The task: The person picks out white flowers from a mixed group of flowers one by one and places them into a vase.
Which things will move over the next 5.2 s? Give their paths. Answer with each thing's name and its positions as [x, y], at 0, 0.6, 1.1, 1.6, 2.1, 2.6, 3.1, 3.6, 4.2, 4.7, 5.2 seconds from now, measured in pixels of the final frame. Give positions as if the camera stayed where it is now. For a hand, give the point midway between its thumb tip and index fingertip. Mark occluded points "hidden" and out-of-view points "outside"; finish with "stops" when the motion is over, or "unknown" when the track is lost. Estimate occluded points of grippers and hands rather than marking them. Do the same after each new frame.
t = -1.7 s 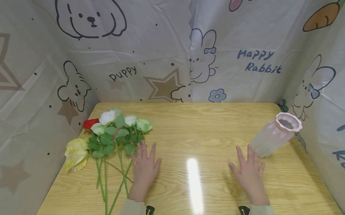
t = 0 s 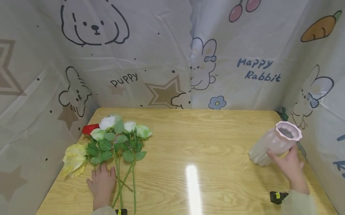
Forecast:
pink ribbed vase: [274, 145] [273, 144] [273, 145] [267, 147] [259, 148] [250, 147] [241, 146] stops
white rose with leafy stem: [115, 148] [115, 148] [115, 148] [115, 148] [115, 148] [115, 144] [137, 120] [158, 108] [189, 90] [220, 80] [243, 66]
left hand: [109, 163] [109, 165] [108, 165] [108, 165] [117, 163] [119, 158] [139, 138] [159, 127] [185, 112] [213, 103] [235, 95]
right hand: [272, 143] [271, 143] [270, 144] [263, 146] [256, 148] [246, 147] [238, 144] stops

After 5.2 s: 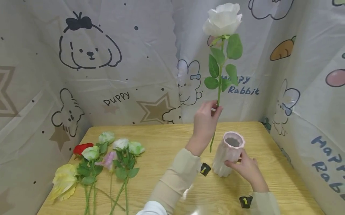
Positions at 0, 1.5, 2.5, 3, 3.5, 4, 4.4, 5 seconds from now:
white rose with leafy stem: [220, 81] [244, 98] [241, 113] [238, 112] stops
left hand: [215, 105] [233, 121] [225, 131] [212, 130] [196, 130] [183, 130] [174, 132] [159, 136]

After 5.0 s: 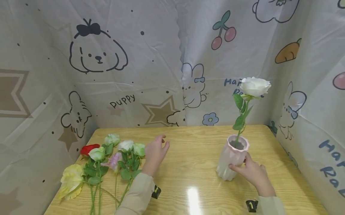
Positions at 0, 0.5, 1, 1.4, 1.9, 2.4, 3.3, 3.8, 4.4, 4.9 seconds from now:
white rose with leafy stem: [129, 167] [129, 167] [129, 167] [129, 167] [129, 167] [130, 166] [135, 154] [137, 139] [149, 126] [165, 117]
left hand: [164, 138] [152, 146] [142, 155] [136, 162] [129, 176] [127, 183] [131, 167] [136, 149] [147, 136] [162, 128]

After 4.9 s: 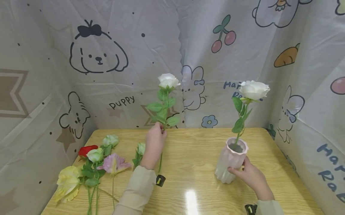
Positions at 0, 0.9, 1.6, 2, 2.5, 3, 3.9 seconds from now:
white rose with leafy stem: [165, 118] [195, 107] [216, 101] [226, 98] [235, 98] [241, 115] [246, 135]
left hand: [161, 129] [189, 120] [210, 115] [219, 113] [229, 111] [234, 125] [233, 143]

